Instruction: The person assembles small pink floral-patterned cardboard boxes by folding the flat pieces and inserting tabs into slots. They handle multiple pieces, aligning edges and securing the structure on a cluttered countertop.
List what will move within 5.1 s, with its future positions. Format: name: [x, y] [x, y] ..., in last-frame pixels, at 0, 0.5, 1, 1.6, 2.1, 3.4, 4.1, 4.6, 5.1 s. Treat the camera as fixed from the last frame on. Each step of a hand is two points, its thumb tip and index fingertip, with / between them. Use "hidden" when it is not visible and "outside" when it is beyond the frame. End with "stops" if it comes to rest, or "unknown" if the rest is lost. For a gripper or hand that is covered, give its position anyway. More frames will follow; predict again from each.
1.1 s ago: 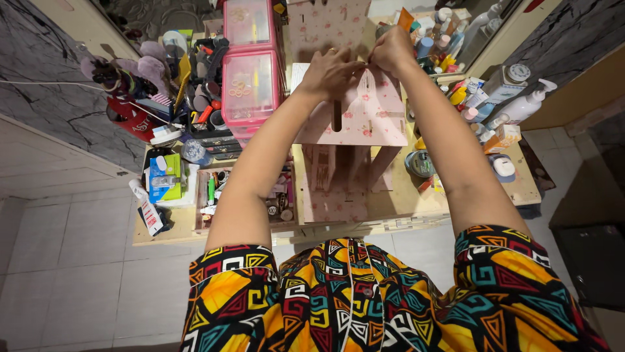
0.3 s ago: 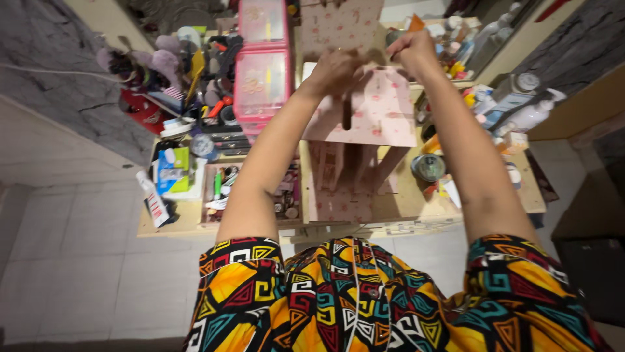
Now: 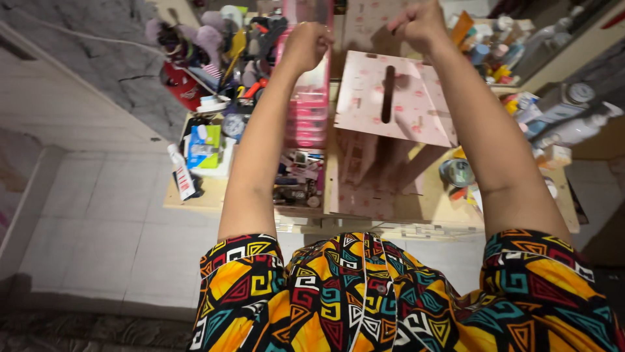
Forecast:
small wooden locking clip: [393, 27] [306, 69] hidden hidden hidden hidden hidden hidden hidden
small wooden locking clip: hidden hidden hidden [381, 54] [386, 53] [302, 61] hidden hidden hidden
left hand: [322, 44]/[330, 41] [279, 62]/[284, 56] [318, 49]/[323, 43] [377, 61]/[384, 50] [378, 58]/[377, 57] [273, 52]/[279, 46] [296, 53]/[302, 45] [303, 58]/[300, 55] [422, 49]/[427, 52]
right hand: [398, 33]/[391, 29] [311, 67]/[308, 65] [348, 48]/[354, 46] [388, 47]/[392, 42] [395, 49]/[396, 49] [307, 55]/[304, 54] [328, 46]/[324, 47] [417, 48]/[416, 50] [461, 68]/[458, 65]

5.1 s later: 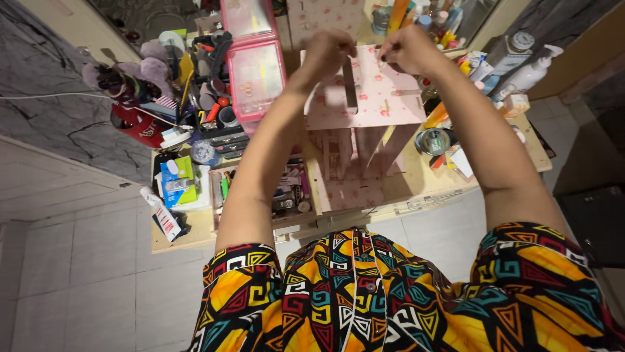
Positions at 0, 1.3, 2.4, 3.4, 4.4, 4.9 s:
small wooden locking clip: [382, 55] [386, 39] [407, 53] [399, 49] [247, 77] [251, 78]
left hand: [347, 48]/[351, 50] [379, 40]/[383, 32] [399, 60]/[398, 47] [393, 59]/[390, 35] [233, 83]/[234, 80] [236, 85]/[236, 80]
right hand: [387, 57]/[383, 55] [390, 40]/[387, 39] [415, 52]/[412, 49] [401, 45]/[402, 41] [251, 76]/[247, 75] [251, 73]/[250, 71]

